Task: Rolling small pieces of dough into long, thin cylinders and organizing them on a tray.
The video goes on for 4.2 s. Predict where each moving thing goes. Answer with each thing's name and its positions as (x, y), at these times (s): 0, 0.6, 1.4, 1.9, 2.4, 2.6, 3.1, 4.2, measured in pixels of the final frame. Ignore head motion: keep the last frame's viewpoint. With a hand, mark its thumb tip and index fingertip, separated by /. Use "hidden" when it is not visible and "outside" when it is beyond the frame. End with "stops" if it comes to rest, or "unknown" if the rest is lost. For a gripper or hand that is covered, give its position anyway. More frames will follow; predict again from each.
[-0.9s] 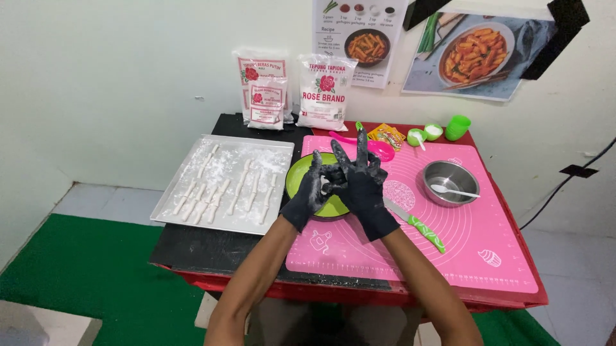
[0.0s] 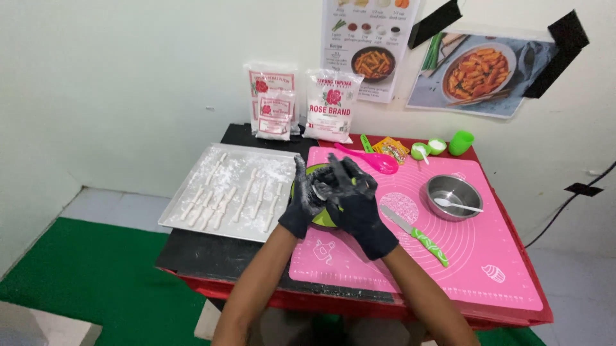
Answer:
small white dough piece: (319, 191) (314, 188) (322, 195) (318, 192) (324, 200) (327, 201) (328, 198) (324, 191)
left hand: (297, 156)/(340, 163) (291, 150)/(334, 152) (298, 162)/(344, 162) (294, 156)/(339, 163) (300, 160)/(351, 167) (300, 162)/(348, 169) (310, 162)/(353, 174) (295, 161)/(340, 161)
right hand: (322, 187)/(318, 175) (327, 194)/(313, 184) (325, 191)/(322, 181) (319, 188)/(322, 162) (329, 198)/(318, 187) (327, 197)/(324, 177) (327, 198)/(330, 162) (323, 201)/(321, 185)

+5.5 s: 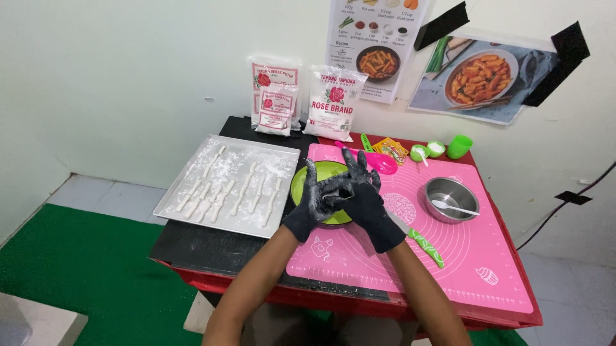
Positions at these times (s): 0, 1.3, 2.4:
left hand: (306, 158)/(353, 172) (302, 153)/(345, 162) (293, 155)/(342, 157)
right hand: (325, 196)/(338, 149) (325, 194)/(316, 180) (332, 192)/(323, 176)

